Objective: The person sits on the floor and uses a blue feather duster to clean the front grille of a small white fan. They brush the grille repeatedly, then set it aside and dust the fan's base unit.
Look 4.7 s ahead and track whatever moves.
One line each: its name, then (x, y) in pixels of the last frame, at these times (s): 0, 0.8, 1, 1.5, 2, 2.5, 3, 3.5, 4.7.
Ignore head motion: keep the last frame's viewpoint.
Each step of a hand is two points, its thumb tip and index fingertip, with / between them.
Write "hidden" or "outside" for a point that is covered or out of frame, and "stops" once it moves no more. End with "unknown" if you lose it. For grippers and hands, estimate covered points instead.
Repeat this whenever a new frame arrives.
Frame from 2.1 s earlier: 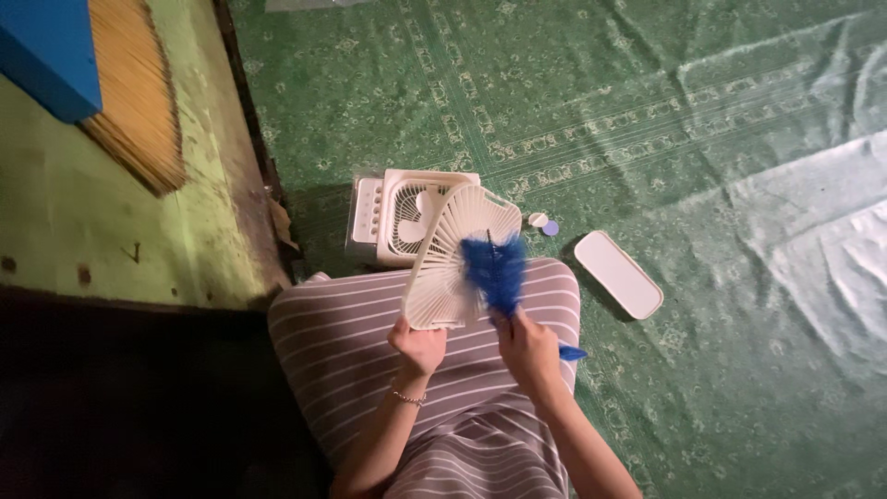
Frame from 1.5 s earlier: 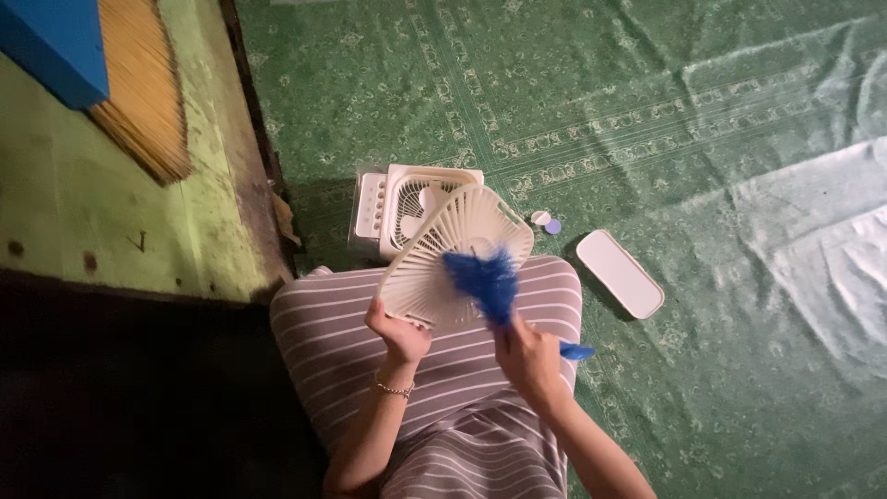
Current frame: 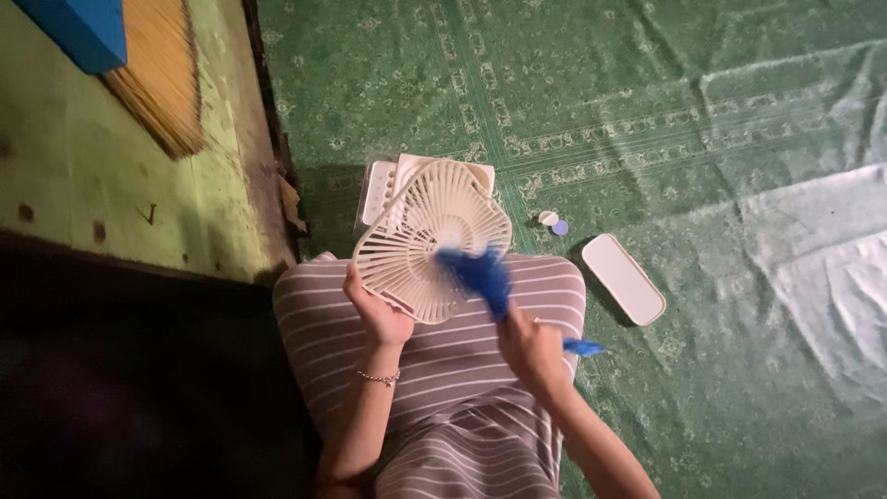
white fan grille: (432, 241) (438, 233) (440, 235) (449, 235) (448, 237) (453, 238) (460, 241) (459, 251) (467, 245)
blue feather duster: (484, 281) (463, 302) (469, 297) (486, 282) (484, 281) (469, 302) (467, 303) (464, 315) (448, 322)
left hand: (346, 264)/(387, 237) (361, 265)/(399, 236) (360, 268)/(398, 239) (377, 282)/(413, 251) (379, 291)/(412, 254) (387, 292)/(415, 261) (394, 302)/(423, 261) (397, 319)/(422, 268) (398, 311)/(423, 265)
right hand: (501, 320)/(505, 306) (480, 349)/(483, 334) (486, 333)/(492, 328) (490, 318)/(499, 315) (487, 318)/(494, 319) (478, 339)/(484, 335) (476, 343)/(484, 342) (478, 347)/(481, 333) (468, 362)/(467, 347)

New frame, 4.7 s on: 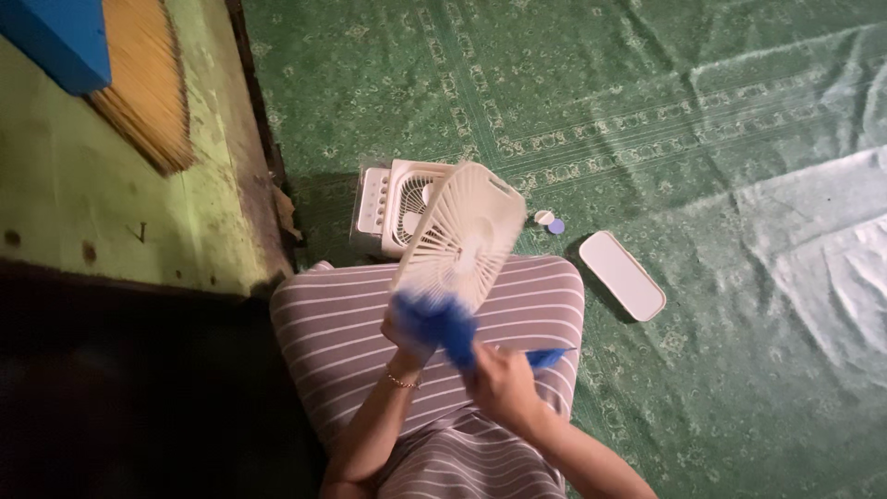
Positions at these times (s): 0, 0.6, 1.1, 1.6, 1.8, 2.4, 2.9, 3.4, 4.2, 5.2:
white fan grille: (460, 248) (447, 245) (440, 241) (436, 241) (431, 243) (424, 247) (481, 262) (467, 251) (438, 238) (438, 241)
blue feather duster: (445, 327) (444, 322) (444, 327) (439, 328) (466, 296) (500, 268) (581, 243) (560, 242) (435, 318) (442, 318)
left hand: (393, 318)/(417, 270) (364, 285)/(407, 255) (347, 273)/(392, 244) (344, 265)/(397, 238) (338, 268)/(387, 234) (327, 270)/(369, 237) (382, 262)/(432, 244) (391, 294)/(422, 262) (356, 283)/(397, 251) (362, 274)/(396, 249)
right hand: (467, 366)/(465, 351) (474, 348)/(477, 333) (474, 365)/(474, 342) (468, 364)/(469, 344) (487, 331)/(490, 315) (504, 311)/(514, 312) (529, 286)/(538, 280) (531, 284)/(545, 274) (475, 352)/(475, 337) (481, 344)/(479, 331)

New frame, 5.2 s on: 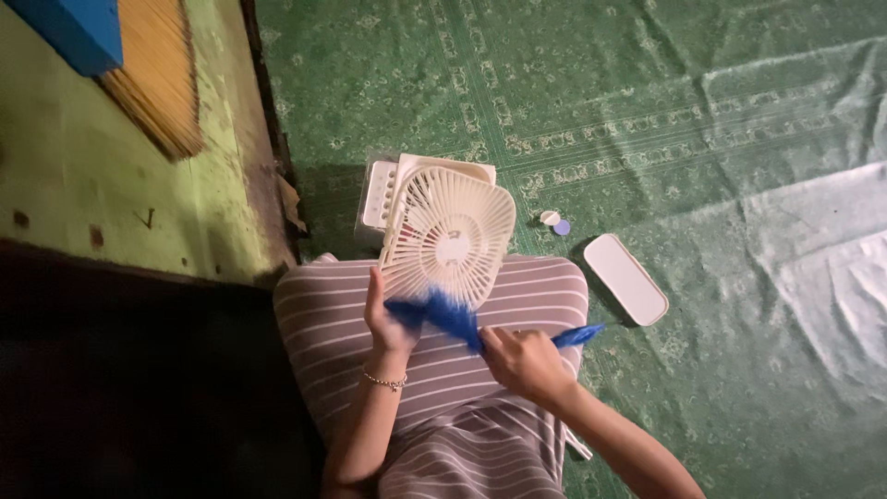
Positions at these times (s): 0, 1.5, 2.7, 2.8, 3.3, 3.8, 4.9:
white fan grille: (448, 240) (446, 244) (448, 257) (449, 260) (452, 256) (505, 332) (504, 318)
blue feather duster: (449, 317) (452, 308) (497, 275) (540, 248) (541, 285) (610, 279) (534, 298)
left hand: (371, 269)/(405, 246) (361, 267)/(404, 242) (370, 310)/(395, 265) (377, 313)/(399, 266) (399, 312)/(411, 268) (502, 411)/(525, 358) (487, 318)/(490, 290)
right hand: (486, 345)/(486, 332) (481, 348)/(483, 329) (497, 315)/(506, 318) (526, 289)/(531, 297) (536, 316)/(538, 322) (593, 317)/(600, 325) (536, 338)/(546, 317)

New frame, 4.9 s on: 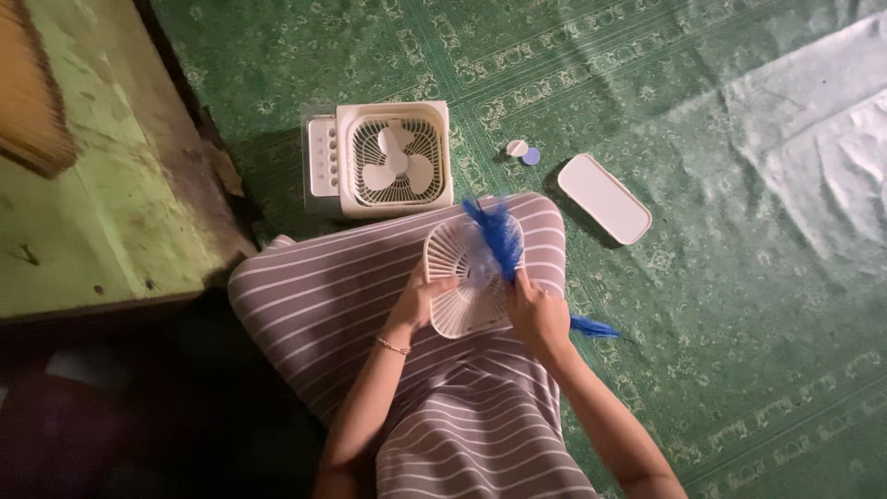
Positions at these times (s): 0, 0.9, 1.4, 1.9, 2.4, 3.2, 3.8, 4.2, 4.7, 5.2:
white fan grille: (473, 274) (461, 254) (447, 247) (445, 236) (448, 233) (437, 230) (426, 229) (421, 226) (414, 224) (396, 215)
blue feather duster: (503, 245) (531, 209) (503, 225) (478, 252) (465, 264) (514, 205) (500, 215) (512, 206) (506, 214) (441, 269)
left hand: (454, 278)/(455, 246) (425, 275)/(433, 249) (411, 279)/(421, 242) (410, 285)/(413, 241) (417, 284)/(418, 244) (416, 280)/(410, 237) (415, 291)/(398, 250) (404, 293)/(390, 251) (394, 286)/(372, 248) (352, 260)/(356, 220)
right hand: (510, 288)/(518, 263) (529, 255)/(539, 250) (507, 266)/(515, 261) (488, 294)/(491, 282) (479, 310)/(480, 293) (497, 252)/(506, 245) (481, 267)/(491, 270) (502, 246)/(510, 251) (494, 261)/(500, 254) (469, 314)/(472, 300)

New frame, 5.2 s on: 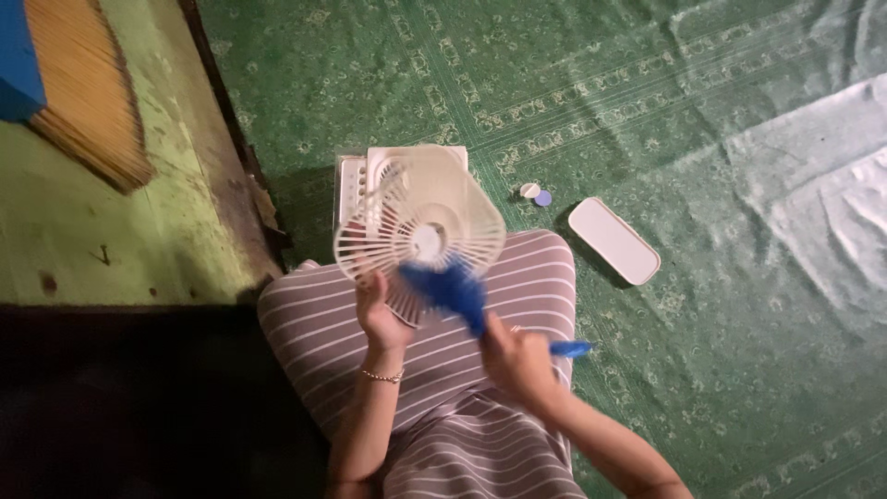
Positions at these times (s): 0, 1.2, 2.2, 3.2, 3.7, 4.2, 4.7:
white fan grille: (420, 236) (435, 248) (432, 243) (425, 241) (417, 236) (432, 232) (454, 240)
blue feather duster: (456, 291) (487, 267) (482, 271) (455, 291) (442, 294) stops
left hand: (378, 273)/(384, 239) (392, 262)/(416, 242) (373, 260)/(402, 235) (351, 279)/(387, 238) (352, 279)/(371, 235) (379, 278)/(404, 250) (400, 276)/(418, 247)
right hand: (482, 335)/(484, 322) (509, 303)/(520, 303) (505, 308)/(515, 303) (485, 335)/(491, 328) (472, 338)/(478, 329) (478, 333)/(471, 311) (467, 331)/(466, 302)

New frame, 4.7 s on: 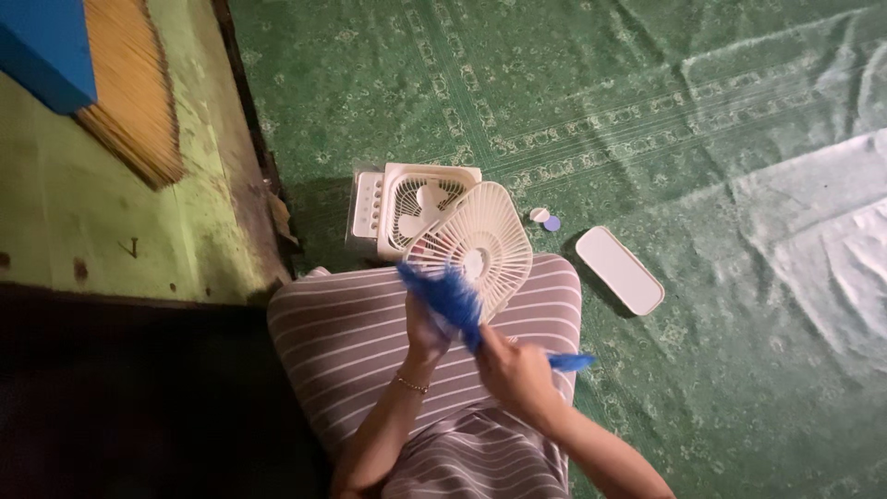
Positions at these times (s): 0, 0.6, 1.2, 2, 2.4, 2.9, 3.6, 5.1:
white fan grille: (468, 255) (455, 251) (460, 257) (506, 269) (479, 251) (477, 271) (452, 239) (428, 231)
blue feather duster: (452, 302) (482, 269) (508, 258) (471, 292) (471, 290) (557, 234) (498, 293) (536, 261)
left hand: (414, 286)/(432, 259) (410, 299)/(423, 258) (419, 296)/(431, 263) (441, 297)/(460, 275) (432, 293)/(442, 261) (413, 294)/(436, 266) (395, 285)/(405, 249) (363, 280)/(359, 240)
right hand: (477, 345)/(478, 316) (492, 316)/(499, 292) (504, 305)/(512, 292) (486, 338)/(492, 321) (483, 345)/(487, 332) (547, 285)/(562, 273) (523, 333)/(531, 319) (535, 312)/(546, 298)

